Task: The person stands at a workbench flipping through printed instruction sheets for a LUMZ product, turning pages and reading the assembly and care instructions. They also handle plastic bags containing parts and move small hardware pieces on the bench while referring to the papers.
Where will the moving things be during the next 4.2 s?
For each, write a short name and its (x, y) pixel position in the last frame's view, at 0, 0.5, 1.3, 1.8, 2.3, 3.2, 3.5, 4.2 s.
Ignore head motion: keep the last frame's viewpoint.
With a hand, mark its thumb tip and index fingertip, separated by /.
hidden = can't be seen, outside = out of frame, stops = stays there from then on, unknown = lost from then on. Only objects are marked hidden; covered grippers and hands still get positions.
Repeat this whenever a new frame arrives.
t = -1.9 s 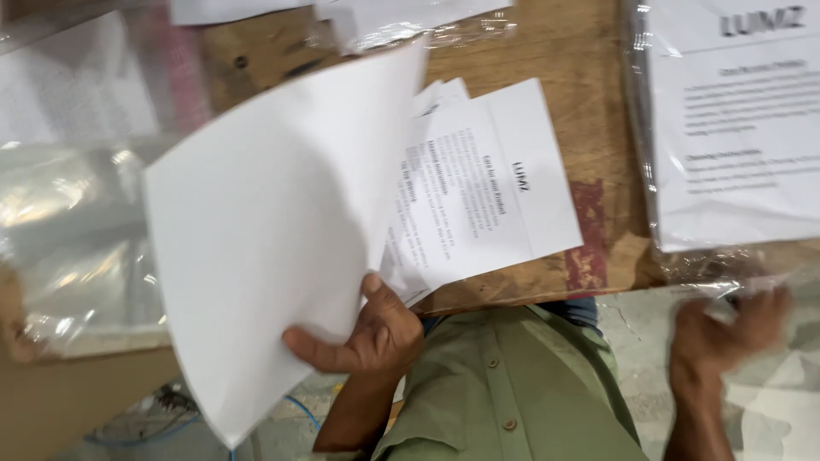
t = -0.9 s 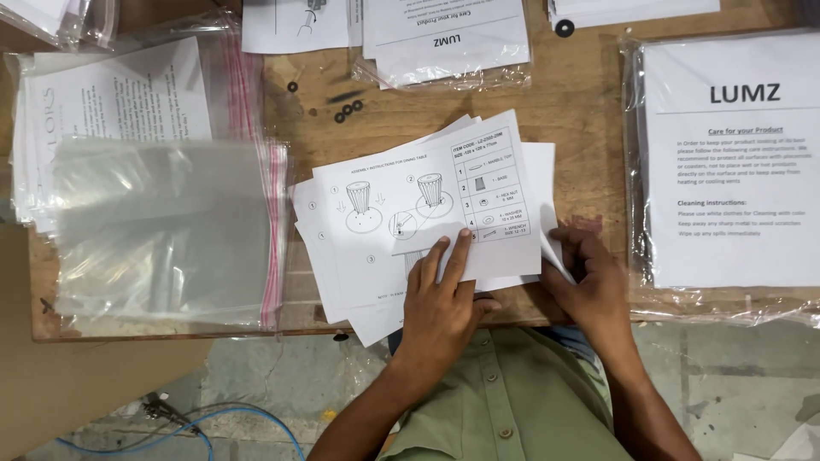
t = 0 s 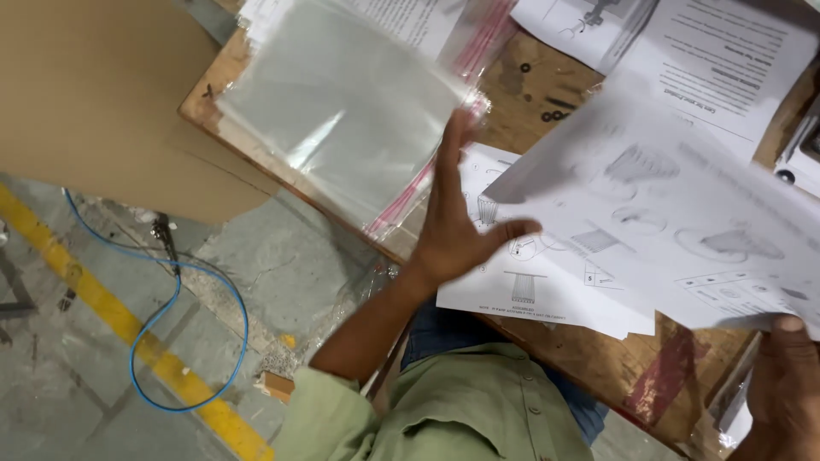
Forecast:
assembly diagram sheet: (666, 218) (614, 254) (651, 190) (642, 202) (507, 220) (442, 175) (429, 147) (626, 30)
clear zip bag: (348, 115) (348, 115) (335, 112) (333, 109) (326, 106) (360, 133) (425, 146) (643, 56)
left hand: (537, 226)/(478, 136) (515, 231)/(503, 176) (374, 158)/(374, 148) (360, 149)/(370, 137) (392, 172)/(398, 156) (419, 190)/(443, 157) (464, 229)/(492, 194) (599, 274)/(679, 261)
right hand: (775, 321)/(776, 312) (721, 307)/(732, 297) (708, 295)/(722, 271) (693, 289)/(717, 256) (573, 271)/(575, 252) (496, 228)/(491, 218) (471, 217)/(464, 203) (647, 181)/(655, 170)

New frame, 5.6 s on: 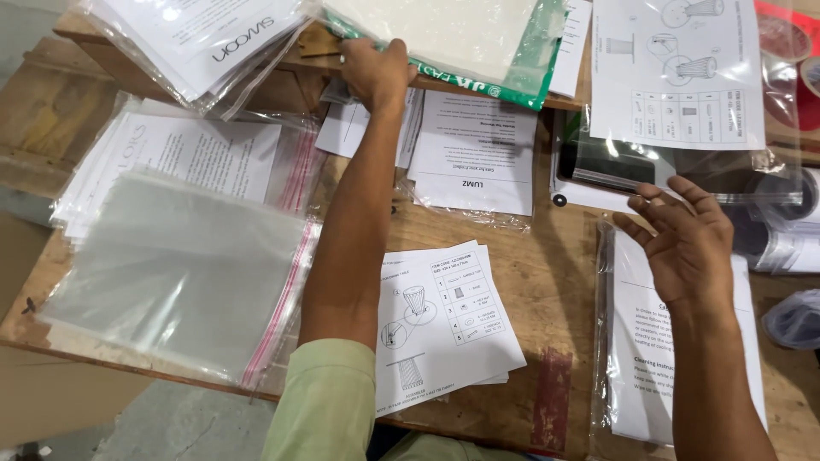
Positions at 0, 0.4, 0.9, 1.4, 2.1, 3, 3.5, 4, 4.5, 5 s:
plastic packet of cream-white sheets: (442, 26) (472, 32) (484, 25) (393, 220) (467, 185) (563, 337) (575, 394) (512, 266) (480, 208) (487, 199)
bagged stack of LUMZ care sheets: (477, 147) (477, 147) (477, 147) (477, 147) (477, 147) (477, 147) (492, 154) (519, 128) (526, 123) (530, 126)
left hand: (398, 33)/(391, 47) outside/(394, 6) (360, 21)/outside (343, 243)/(312, 216) (404, 186)/(393, 177) (450, 214)/(452, 187) (466, 182)/(468, 177) (480, 108)/(485, 105) (488, 102)/(495, 98) (498, 95)/(506, 96)
right hand: (659, 202)/(672, 175) (650, 214)/(656, 192) (644, 232)/(645, 220) (592, 263)/(586, 251) (619, 303)/(610, 291) (617, 379)/(612, 337) (636, 452)/(657, 385) (555, 312)/(571, 287) (514, 258)/(523, 224) (508, 251)/(526, 219)

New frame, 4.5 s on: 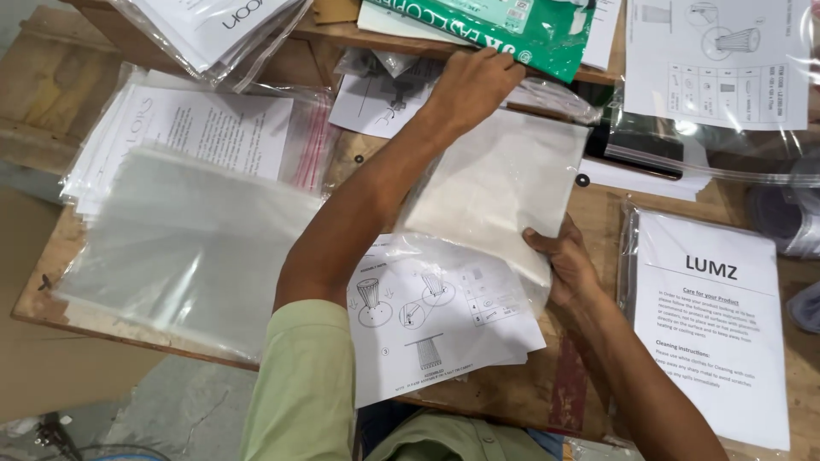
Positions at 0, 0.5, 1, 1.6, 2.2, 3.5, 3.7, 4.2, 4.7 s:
plastic packet of cream-white sheets: (493, 186) (500, 177) (497, 161) (505, 174) (506, 179) hidden hidden hidden hidden
bagged stack of LUMZ care sheets: (545, 96) (547, 101) (495, 92) (500, 110) (492, 113) (485, 141) stops
assembly diagram sheet: (429, 314) (429, 314) (429, 314) (429, 314) (429, 314) (408, 319) (413, 318) (409, 320) (402, 329)
stack of assembly diagram sheets: (429, 316) (429, 316) (429, 316) (429, 316) (429, 316) (404, 308) (409, 312) (415, 323) (415, 323)
left hand: (502, 80)/(509, 76) (512, 74)/(519, 75) (482, 107)/(494, 99) (479, 164)/(497, 151) (461, 158)/(486, 154) (373, 316)/(370, 302) (368, 358)/(340, 325) (474, 362)/(459, 326) (467, 331)/(458, 308)
right hand: (526, 235)/(534, 203) (521, 228)/(537, 198) (536, 152)/(538, 134) (547, 177)/(543, 160) (553, 188)/(556, 172) (474, 336)/(505, 289) (470, 343)/(499, 291) (501, 337)/(503, 323) (495, 361)/(498, 335)

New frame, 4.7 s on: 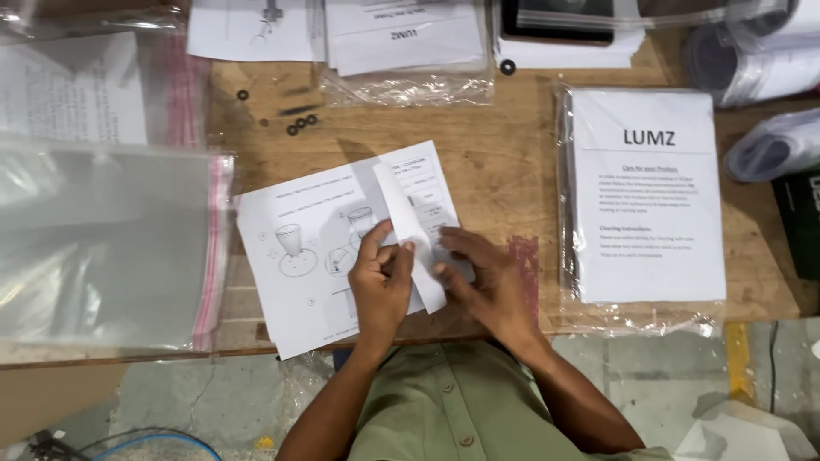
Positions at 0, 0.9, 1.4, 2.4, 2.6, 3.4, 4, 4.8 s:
assembly diagram sheet: (346, 256) (378, 246) (386, 235) (362, 247) (361, 244) (356, 249) (354, 253) (362, 252)
clear zip bag: (102, 250) (139, 251) (85, 251) (78, 248) stops
left hand: (409, 246)/(396, 223) (201, 308)/(153, 291) (217, 289)/(182, 265) (401, 227)/(367, 172) (408, 226)/(379, 163) (411, 214)/(400, 216) (366, 205)/(371, 228) (366, 199)/(373, 217)
right hand: (439, 271)/(440, 243) (312, 261)/(303, 245) (416, 211)/(437, 163) (410, 200)/(416, 145) (415, 199)/(414, 153) (440, 201)/(393, 204) (437, 274)/(422, 261) (440, 132)/(424, 97)

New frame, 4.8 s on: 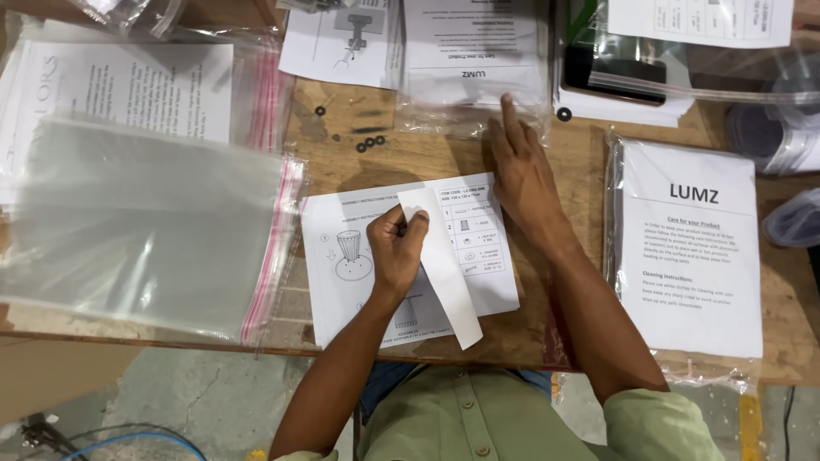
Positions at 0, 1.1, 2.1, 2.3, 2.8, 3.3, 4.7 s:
assembly diagram sheet: (404, 266) (401, 271) (499, 268) (499, 263) (535, 238) (512, 226) (417, 260)
LUMZ care sheet: (474, 49) (463, 87) (423, 212) (409, 211) hidden hidden hidden
clear zip bag: (151, 230) (151, 230) (151, 230) (151, 230) (151, 230) (151, 230) (143, 215)
left hand: (423, 213)/(427, 230) (423, 215)/(427, 231) (544, 246)/(521, 270) (522, 245)/(511, 234) (423, 247)/(386, 175) (403, 238)/(373, 198) (248, 281)/(233, 264)
right hand: (497, 161)/(487, 127) (462, 162)/(473, 151) (577, 310)/(573, 290) (550, 300)/(564, 273) (605, 260)/(611, 251) (564, 249)/(574, 231) (479, 277)/(476, 253)

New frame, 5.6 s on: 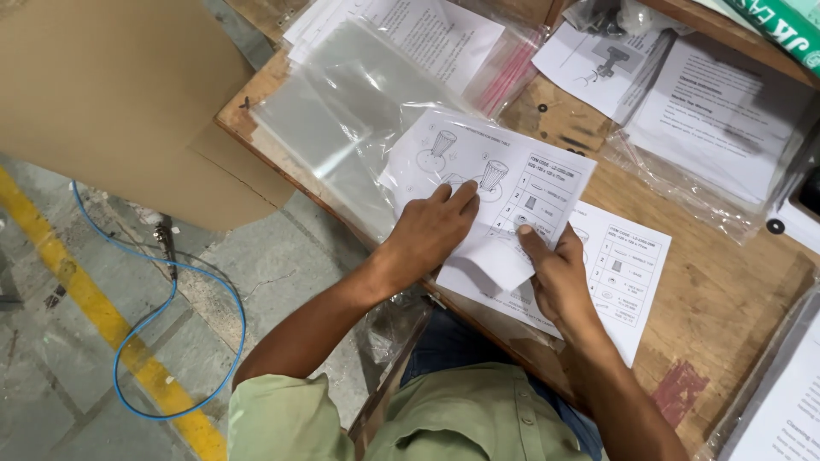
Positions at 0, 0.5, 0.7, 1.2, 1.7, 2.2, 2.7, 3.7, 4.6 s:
assembly diagram sheet: (487, 192) (483, 192) (478, 188) (472, 171) (457, 174) (492, 155) (659, 96) outside outside
clear zip bag: (404, 147) (445, 178) (450, 181) (482, 187) (474, 187) (494, 167) (643, 130) outside outside
stack of assembly diagram sheets: (570, 275) (570, 275) (570, 275) (570, 275) (570, 275) (570, 275) (570, 275) (611, 249) (586, 245)
left hand: (451, 223)/(466, 198) (447, 236)/(483, 204) (457, 243)/(491, 209) (481, 273)/(523, 234) (500, 286)/(542, 257) (459, 231)/(422, 194) (613, 185)/(558, 115) (557, 281)/(560, 253) (559, 321)/(571, 299)
right hand: (526, 233)/(521, 216) (515, 250)/(516, 228) (530, 252)/(539, 233) (515, 242)/(514, 224) (511, 238)/(508, 235) (534, 244)/(531, 231) outside outside (687, 166)/(687, 157)

